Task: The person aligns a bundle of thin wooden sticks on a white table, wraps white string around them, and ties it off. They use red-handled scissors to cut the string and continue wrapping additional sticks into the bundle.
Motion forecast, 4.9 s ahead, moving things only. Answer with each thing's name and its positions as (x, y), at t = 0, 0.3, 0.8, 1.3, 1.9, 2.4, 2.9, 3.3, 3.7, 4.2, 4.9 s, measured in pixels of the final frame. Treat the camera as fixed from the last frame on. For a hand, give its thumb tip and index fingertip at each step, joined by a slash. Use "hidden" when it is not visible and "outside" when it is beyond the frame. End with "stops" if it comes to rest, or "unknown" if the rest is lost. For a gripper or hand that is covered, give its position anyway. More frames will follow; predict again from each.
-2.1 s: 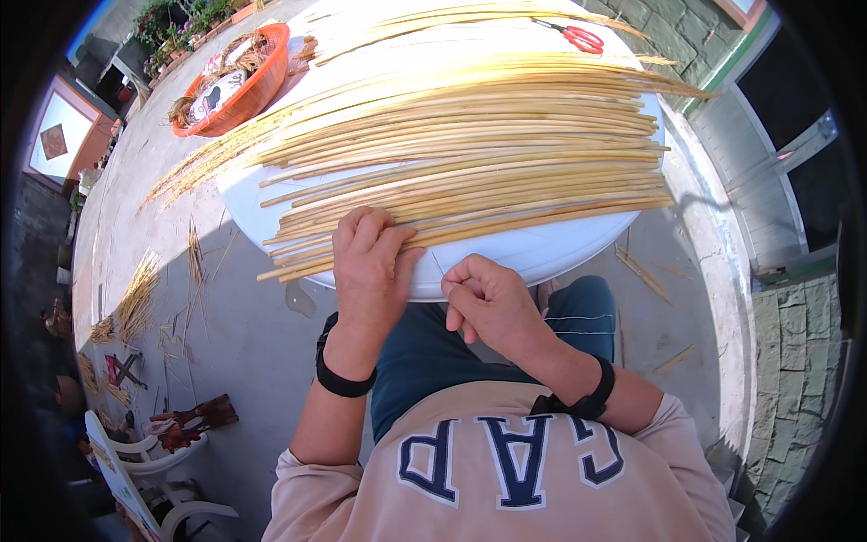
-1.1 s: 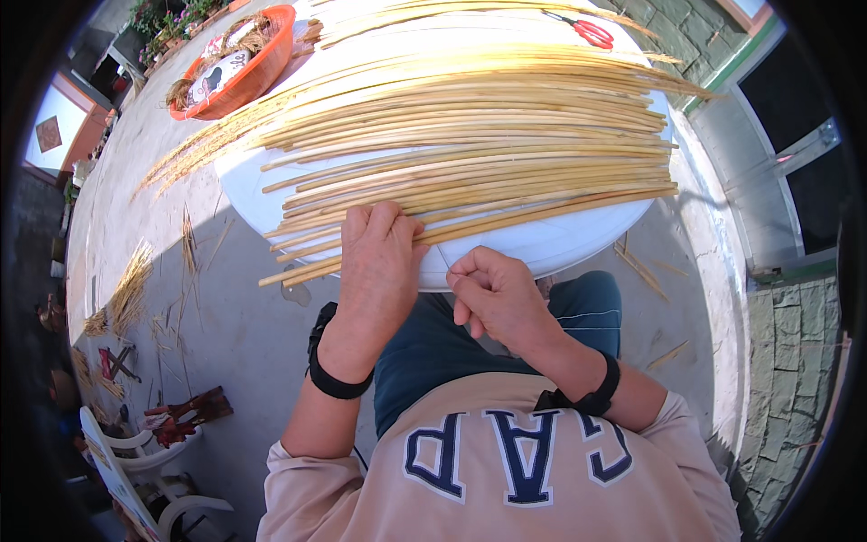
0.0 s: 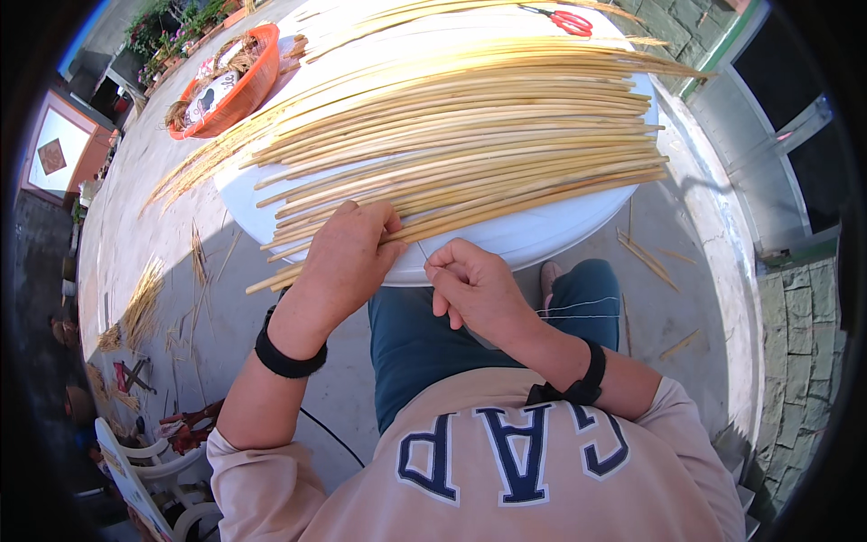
left hand: (397, 246)/(391, 230) (395, 247)/(391, 238) (397, 241)/(393, 239) (397, 243)/(394, 243) (399, 242)/(397, 245) (401, 244)/(402, 246) (405, 242)/(406, 240) (407, 242)/(408, 244) (409, 240)/(410, 240) stops

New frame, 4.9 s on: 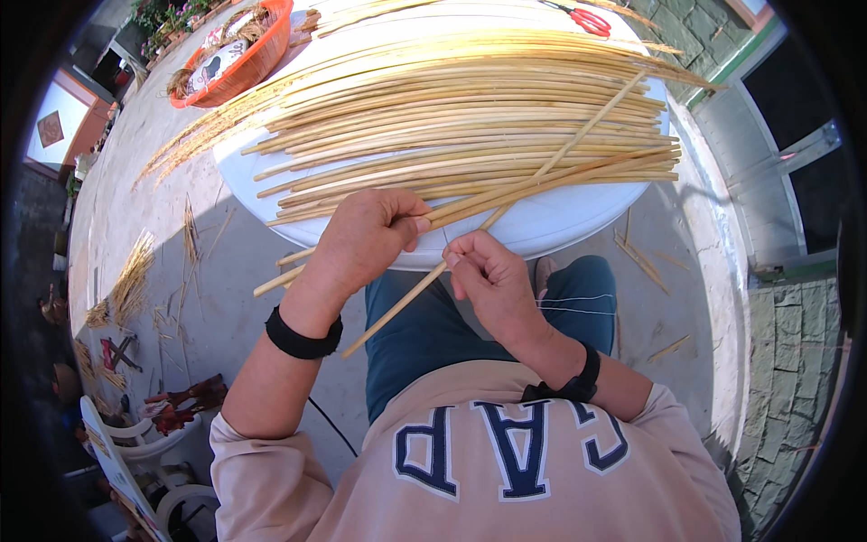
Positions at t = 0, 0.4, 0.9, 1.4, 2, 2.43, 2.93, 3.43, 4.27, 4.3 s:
bundle of thin wooden sticks: (471, 205) (473, 207) (478, 204) (480, 203) (483, 209) (485, 208) stops
metal needle: (446, 240) (448, 240) (453, 236) (458, 236) (461, 241) (462, 240) hidden hidden (479, 257) (481, 257)
left hand: (419, 224)/(423, 225) (423, 224)/(424, 227) (427, 224)/(427, 221) (432, 222)/(436, 216) (433, 229)/(440, 225) (435, 230)/(442, 226) (443, 231)/(449, 218) (446, 228)/(451, 216) (457, 230)/(459, 232) (457, 230)/(459, 230)
right hand: (449, 259)/(447, 263) (453, 260)/(452, 265) (455, 254)/(451, 260) (463, 253)/(454, 256) (464, 250)/(455, 256) (465, 248)/(456, 254) (472, 233)/(462, 239) (473, 242)/(485, 246) (481, 235)/(491, 236) (482, 234)/(491, 235)

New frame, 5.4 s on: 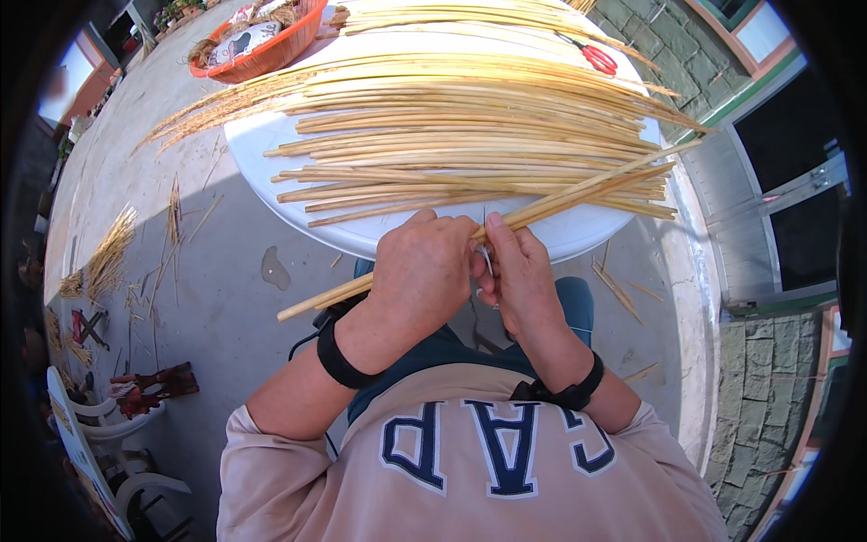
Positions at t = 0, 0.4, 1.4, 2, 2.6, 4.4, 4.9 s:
bundle of thin wooden sticks: (490, 229) (491, 230) (481, 230) (461, 206) (454, 202) (492, 222) (494, 223)
white string: (486, 271) (487, 278) (521, 301) (485, 271) (480, 270) hidden hidden
metal needle: (484, 221) (488, 222) hidden (463, 176) hidden hidden hidden
left hand: (462, 248)/(471, 241) (464, 249)/(473, 256) (459, 243)/(458, 237) (453, 209)/(447, 205) (445, 205)/(438, 200) (434, 227)/(440, 205) (437, 230)/(438, 224)
right hand: (493, 214)/(478, 236) (496, 216)/(482, 238) (486, 224)/(489, 213) (460, 190)/(464, 188) (453, 173)/(460, 176) unknown

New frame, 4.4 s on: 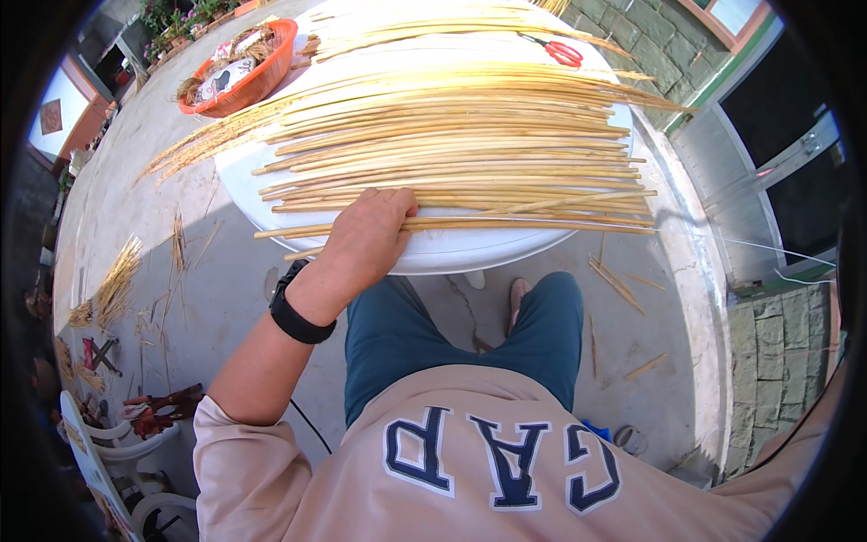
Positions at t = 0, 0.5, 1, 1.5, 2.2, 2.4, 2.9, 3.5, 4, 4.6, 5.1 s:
white string: hidden hidden hidden (460, 271) (466, 285) (467, 284) (468, 287) (463, 290) (444, 268) (423, 248) (424, 249)
metal needle: hidden hidden hidden (483, 219) (496, 223) (505, 221) (509, 220) hidden hidden (419, 241) (420, 242)
left hand: (403, 233)/(407, 213) (406, 236)/(406, 230) (398, 234)/(400, 223) (393, 231)/(396, 219) (391, 225)/(391, 215) (372, 225)/(373, 214) (372, 229)/(375, 222) (391, 237)/(390, 229) (396, 232)/(388, 228) (398, 228)/(388, 234) (398, 228)/(387, 235)

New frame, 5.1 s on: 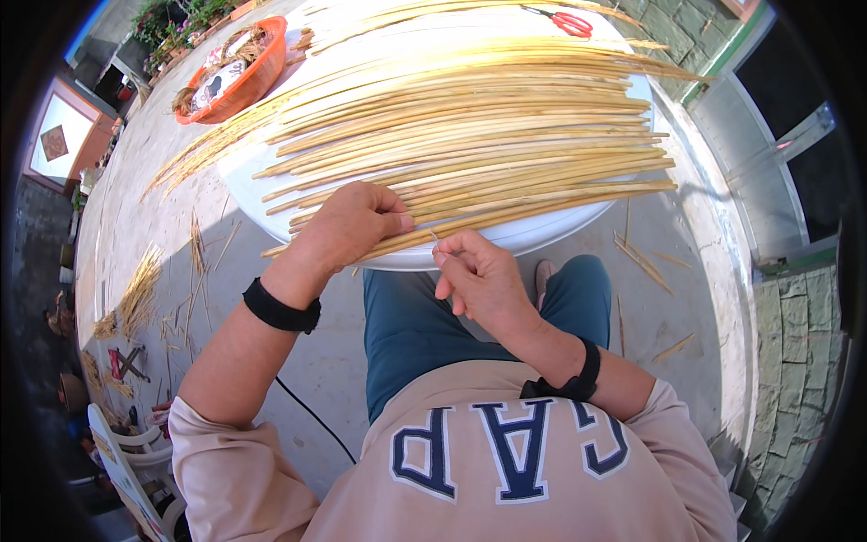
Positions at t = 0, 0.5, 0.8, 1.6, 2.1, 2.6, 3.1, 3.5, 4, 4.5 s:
white string: (438, 244) (437, 242) (436, 240) (440, 243) (443, 245) (455, 288) (464, 291) (447, 271) (444, 272) (449, 262)
metal needle: (433, 236) (433, 234) (432, 232) (436, 235) (440, 238) (439, 228) (437, 218) (443, 211) stops
left hand: (410, 222)/(399, 230) (410, 222)/(403, 227) (407, 222)/(407, 224) (413, 225)/(411, 223) (416, 230)/(412, 221) (419, 233)/(414, 224) (426, 227)/(420, 220) stops
right hand: (437, 255)/(436, 259) (435, 257)/(433, 260) (435, 256)/(431, 258) (437, 250)/(433, 259) (442, 246)/(438, 257) (445, 238)/(441, 251) (494, 216)/(499, 189) (449, 214)/(454, 212) (440, 192)/(449, 192) (449, 214)/(455, 209)

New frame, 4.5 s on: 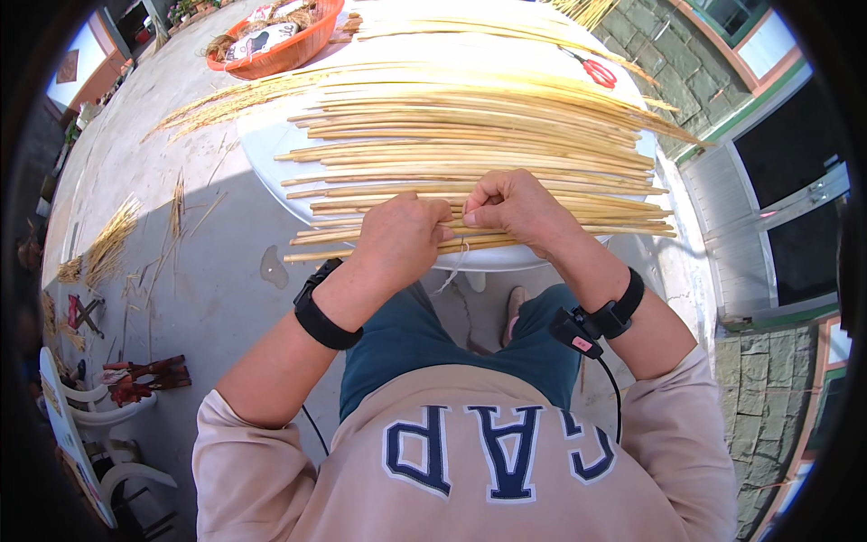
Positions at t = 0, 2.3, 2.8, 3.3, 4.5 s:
white string: (457, 266) hidden hidden hidden (488, 287)
metal needle: (462, 214) hidden hidden hidden (508, 241)
left hand: (447, 230)/(440, 223) (433, 220)/(435, 206) (459, 269)/(464, 214) (424, 204)/(433, 195) (425, 209)/(426, 203)

